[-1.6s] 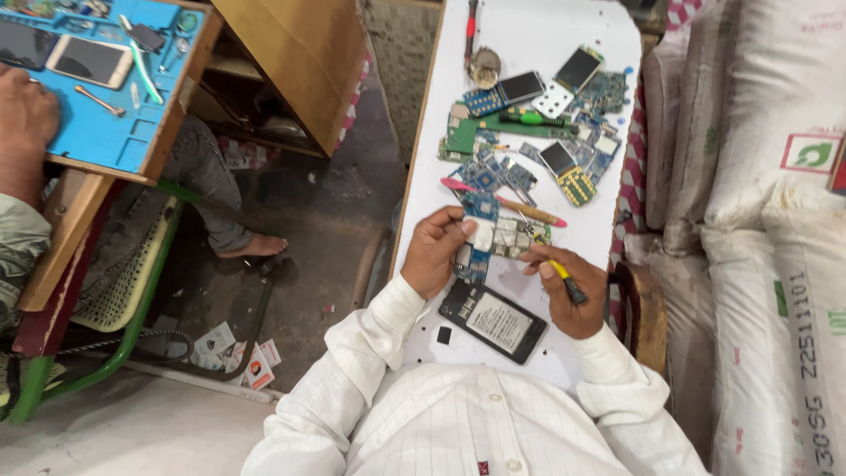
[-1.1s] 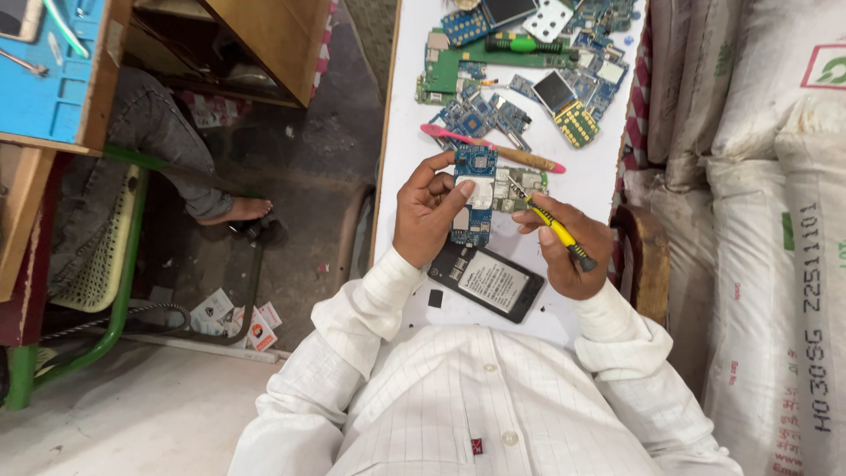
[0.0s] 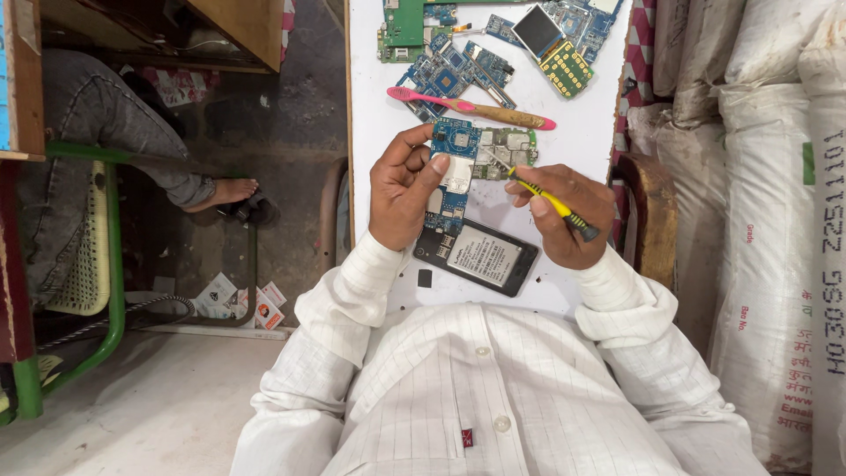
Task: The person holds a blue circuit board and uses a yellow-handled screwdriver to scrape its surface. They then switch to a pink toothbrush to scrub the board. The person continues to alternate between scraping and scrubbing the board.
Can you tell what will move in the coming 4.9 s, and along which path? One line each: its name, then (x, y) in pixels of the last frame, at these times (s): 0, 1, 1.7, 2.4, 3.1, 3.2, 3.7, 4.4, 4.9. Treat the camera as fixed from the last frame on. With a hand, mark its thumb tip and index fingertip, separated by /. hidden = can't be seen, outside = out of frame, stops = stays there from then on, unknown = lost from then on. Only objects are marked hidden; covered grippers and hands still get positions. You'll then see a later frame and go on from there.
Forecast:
blue circuit board with silver shield: (451, 176) (447, 142) (476, 153) (486, 144) (510, 129) (512, 127) (511, 129) (496, 139) (493, 140)
yellow-handled screwdriver: (549, 201) (523, 177) (559, 167) (566, 164) (590, 159) (592, 160) (593, 165) (562, 184) (559, 186)
left hand: (444, 160)/(443, 126) (423, 136)/(418, 122) (461, 170)/(455, 144) (453, 154)/(453, 122) (454, 152)/(462, 138) (455, 155)/(462, 144) (458, 159)/(463, 148) (443, 146)/(451, 141) (439, 144)/(448, 142)
right hand: (533, 198)/(519, 168) (503, 179)/(505, 153) (536, 155)/(532, 158) (540, 156)/(535, 155) (571, 140)/(558, 143) (570, 140)/(559, 143) (567, 142)/(558, 151) (535, 178)/(547, 186) (530, 181)/(542, 188)

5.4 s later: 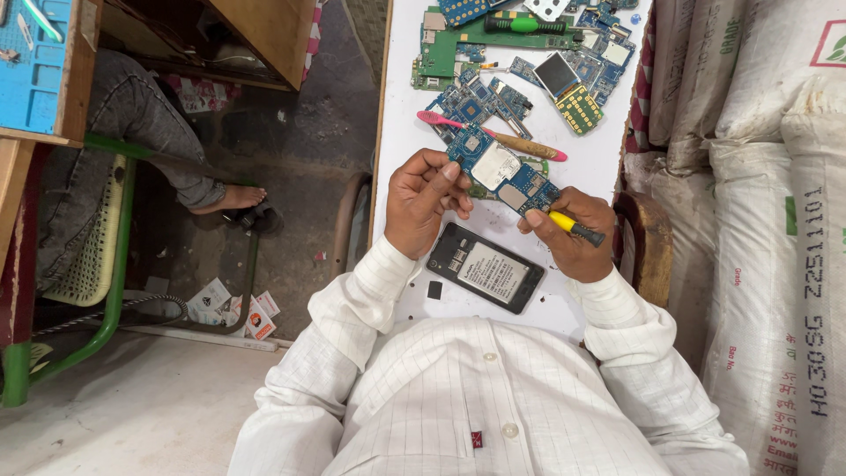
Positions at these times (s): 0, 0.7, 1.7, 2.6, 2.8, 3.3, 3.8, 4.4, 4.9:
blue circuit board with silver shield: (501, 172) (498, 180) (467, 200) (462, 193) (462, 190) (489, 213) (514, 203) (503, 200) (499, 201)
yellow-handled screwdriver: (560, 221) (549, 231) (538, 229) (536, 221) (539, 221) (533, 223) (555, 214) (543, 222) (538, 223)
left hand: (451, 168)/(456, 171) (450, 169)/(455, 175) (459, 185)/(463, 181) (449, 181)/(453, 175) (449, 180)/(452, 173) (478, 207)/(472, 207) (491, 220)/(485, 219) (489, 216)/(478, 219) (485, 213)/(475, 219)
right hand: (532, 214)/(543, 222) (522, 227)/(517, 227) (509, 226)/(511, 222) (518, 222)/(512, 209) (518, 221)/(510, 209) (505, 220)/(510, 216) (530, 210)/(531, 216) (517, 222)/(520, 227) (506, 232)/(518, 230)

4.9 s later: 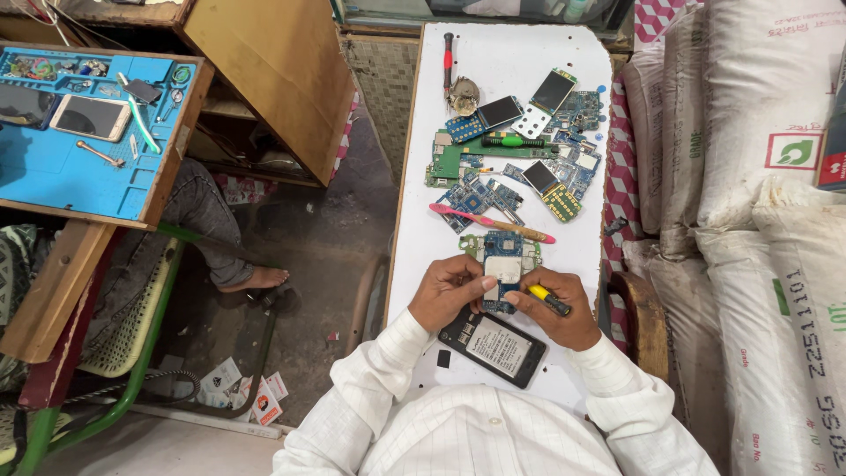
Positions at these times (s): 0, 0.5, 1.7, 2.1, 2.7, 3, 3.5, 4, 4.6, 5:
blue circuit board with silver shield: (502, 272) (501, 273) (508, 277) (504, 276) (498, 272) (502, 276) (503, 276) (500, 263) (494, 257) (494, 257)
left hand: (491, 282)/(482, 288) (497, 292)/(490, 292) (498, 293)/(495, 295) (496, 291)/(494, 293) (491, 288)/(491, 286) (494, 292)/(491, 293) (492, 290)/(493, 292) (489, 276)/(492, 279) stops

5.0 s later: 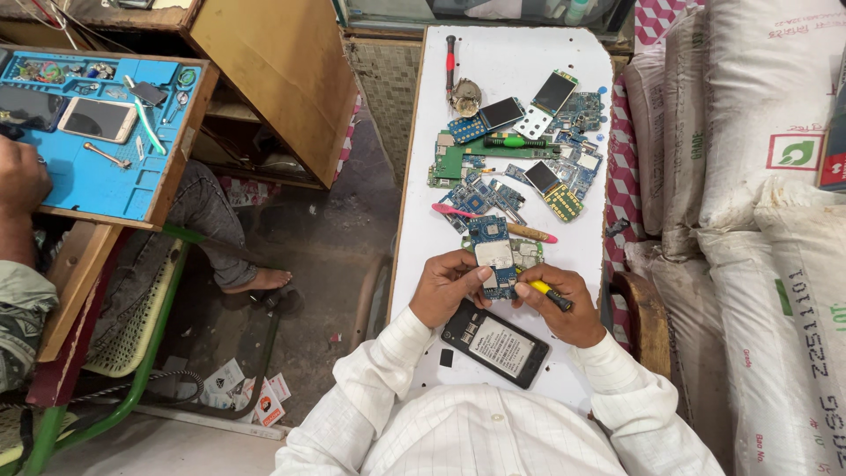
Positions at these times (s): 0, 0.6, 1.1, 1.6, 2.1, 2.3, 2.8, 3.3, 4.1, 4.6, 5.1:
blue circuit board with silver shield: (493, 257) (498, 260) (498, 260) (489, 250) (487, 250) (491, 252) (424, 252) (438, 250) (463, 250) (468, 256) (477, 253)
yellow-handled screwdriver: (541, 287) (543, 288) (546, 288) (548, 292) (544, 292) (535, 297) (509, 302) (506, 293) (526, 309) stops
left hand: (485, 271)/(488, 273) (491, 276)/(492, 277) (492, 275)/(494, 277) (483, 267)/(485, 270) (481, 268)/(481, 270) (478, 265)/(480, 267) (447, 247)/(444, 246) (459, 254)/(447, 239) (485, 260)/(490, 254) (494, 266)/(497, 262) (494, 269)/(501, 262)
right hand: (522, 290)/(516, 290) (521, 290)/(518, 291) (526, 289)/(521, 294) (527, 291)/(522, 297) (523, 294)/(517, 292) (514, 300)/(512, 293) (498, 348)/(497, 310) (521, 324)/(512, 306) unknown

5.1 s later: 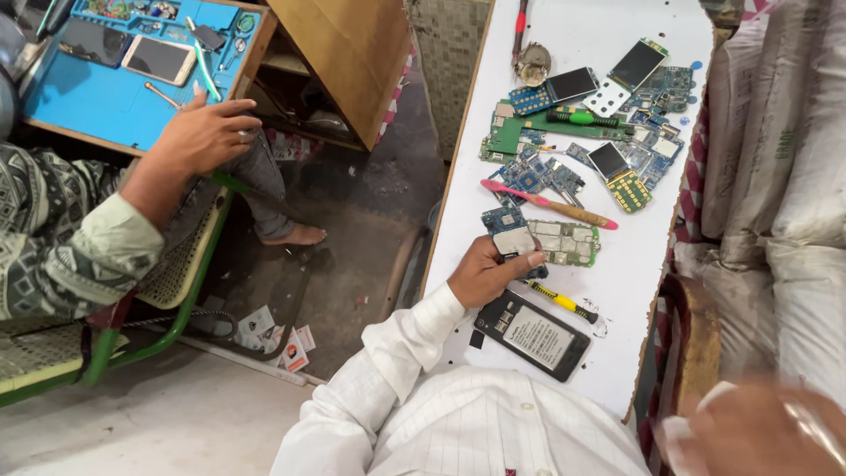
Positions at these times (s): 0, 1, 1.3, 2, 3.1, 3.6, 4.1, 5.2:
blue circuit board with silver shield: (514, 242) (580, 253) (570, 260) (571, 247) (575, 265) (571, 263) (582, 262) (501, 241)
left hand: (531, 262)/(539, 255) (238, 416)/(141, 382) (174, 326)/(121, 311) (218, 142)/(192, 148) unknown
right hand: (669, 473)/(702, 456) (588, 290)/(586, 278) (580, 296)/(580, 284) (577, 286)/(576, 273) (587, 309)/(588, 285) (585, 308)/(594, 273) (590, 307)/(602, 278) (556, 233)/(558, 203)

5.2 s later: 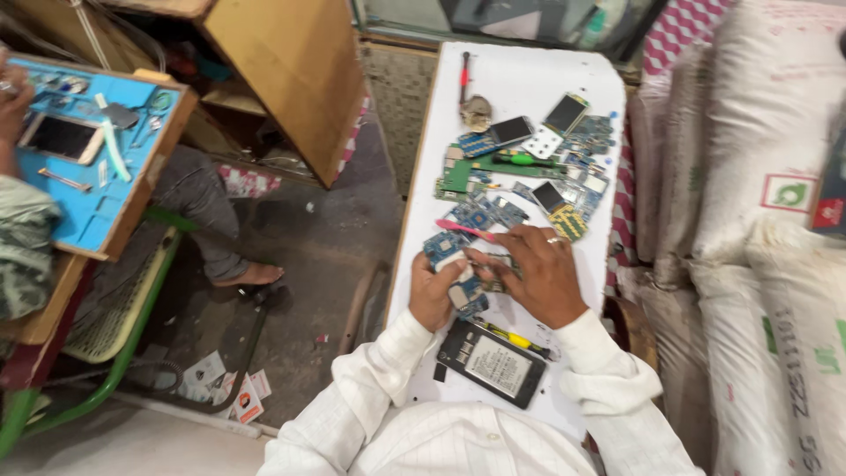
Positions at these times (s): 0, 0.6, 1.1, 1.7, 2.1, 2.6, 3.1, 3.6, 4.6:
blue circuit board with silver shield: (455, 272) (448, 260) (441, 254) (457, 278) (445, 277) (458, 285) (484, 310) (465, 281) (453, 284)
pink toothbrush: (496, 237) (522, 232) (503, 254) (516, 284) (521, 321) (535, 311) (542, 313) (527, 320) (517, 334)
left hand: (462, 260)/(476, 255) (419, 232)/(452, 217) (408, 226)/(449, 212) (433, 246)/(469, 236) (413, 247)/(456, 232) (434, 261)/(479, 254) (472, 287)/(510, 284) (439, 264)/(482, 252) (418, 257)/(473, 250)
right hand: (500, 264)/(499, 239) (516, 240)/(523, 228) (502, 259)/(503, 238) (507, 289)/(505, 269) (512, 323)/(507, 302) (526, 319)/(524, 296) (537, 318)/(541, 294) (521, 328)/(519, 305) (511, 342)/(507, 319)

